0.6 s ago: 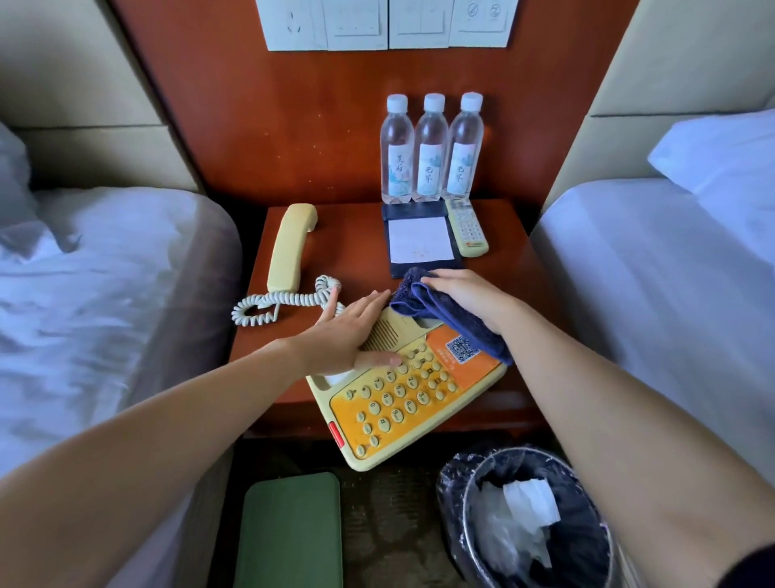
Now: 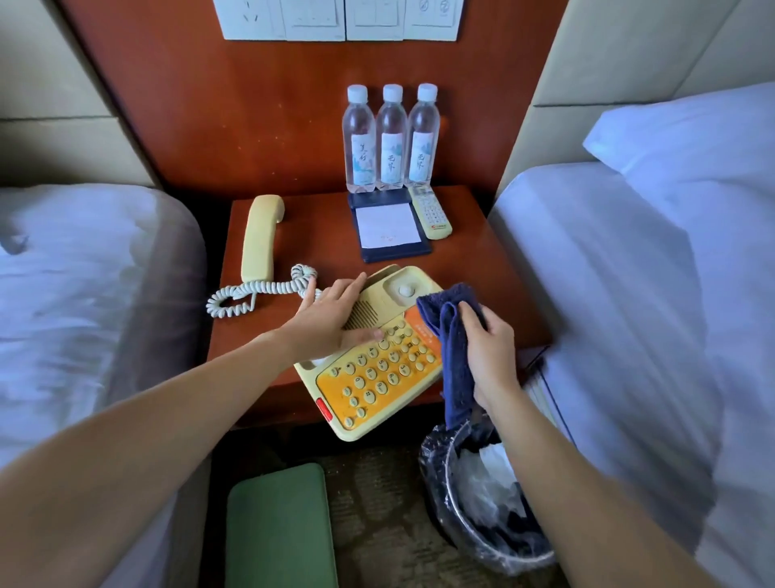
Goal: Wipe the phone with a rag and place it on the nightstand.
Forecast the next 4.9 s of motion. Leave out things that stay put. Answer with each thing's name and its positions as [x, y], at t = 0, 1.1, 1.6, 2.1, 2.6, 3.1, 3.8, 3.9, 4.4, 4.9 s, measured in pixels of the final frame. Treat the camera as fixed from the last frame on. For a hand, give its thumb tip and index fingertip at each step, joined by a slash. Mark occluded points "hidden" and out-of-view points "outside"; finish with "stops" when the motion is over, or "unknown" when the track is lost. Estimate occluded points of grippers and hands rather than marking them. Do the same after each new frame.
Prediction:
cream and orange telephone base: [378, 352] [365, 310] [366, 297] [374, 293] stops
cream telephone handset with coiled cord: [260, 238] [260, 238] [260, 238] [260, 238] [258, 229] [267, 241] [349, 268] [353, 270] [355, 284] [345, 293]
dark blue rag: [454, 343] [391, 366] [421, 305] [363, 355] [480, 279] [472, 315] [472, 297] stops
left hand: [385, 330]/[365, 271] [355, 294]/[326, 254] [344, 318]/[339, 251] [342, 321]/[351, 265] [283, 258]/[254, 228] [283, 273]/[265, 273] [360, 314]/[345, 300] [352, 351]/[343, 308] [296, 313]/[273, 316] [310, 263]/[307, 244]
right hand: [461, 305]/[448, 310] [407, 340]/[420, 316] [427, 280]/[417, 275] [368, 355]/[417, 343] [500, 283]/[514, 246] [437, 263]/[447, 235] [360, 281]/[367, 262] [365, 283]/[370, 261] [369, 305]/[372, 279] [338, 270]/[344, 240]

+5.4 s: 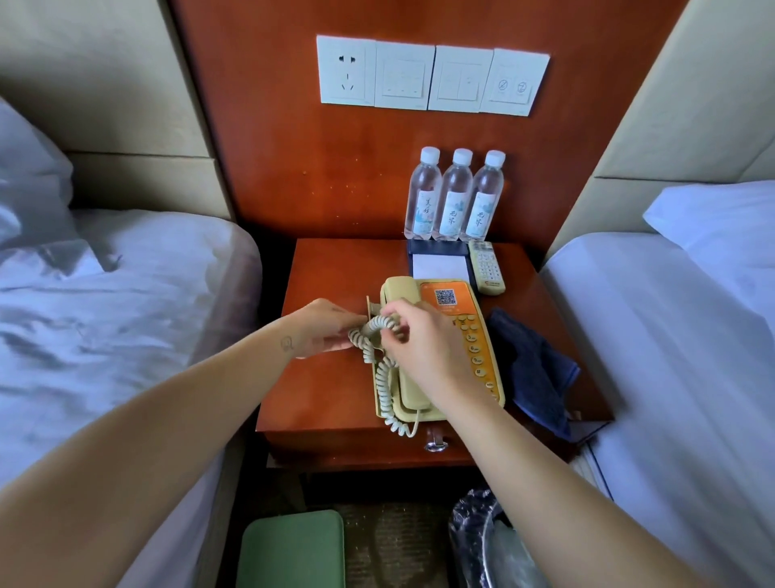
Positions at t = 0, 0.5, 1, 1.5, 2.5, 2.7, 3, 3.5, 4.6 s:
cream and orange telephone base: [446, 347] [446, 347] [446, 347] [446, 347] [394, 329] [356, 288] [353, 256] [372, 254] [371, 256]
cream telephone handset with coiled cord: [407, 342] [407, 342] [407, 342] [407, 342] [358, 317] [322, 275] [320, 243] [346, 245] [343, 248]
left hand: [366, 318]/[364, 326] [367, 279]/[373, 271] [353, 291]/[370, 296] [379, 300]/[361, 294] [377, 308]/[343, 324] [333, 267]/[312, 286] [331, 230]/[311, 257] [354, 238]/[337, 258] [358, 247]/[303, 228]
right hand: [383, 327]/[381, 312] [377, 374]/[381, 356] [332, 423]/[369, 341] [336, 444]/[381, 377] [428, 334]/[424, 327] [397, 303]/[389, 294] [389, 270]/[381, 266] [399, 265]/[389, 261] [428, 288]/[425, 254]

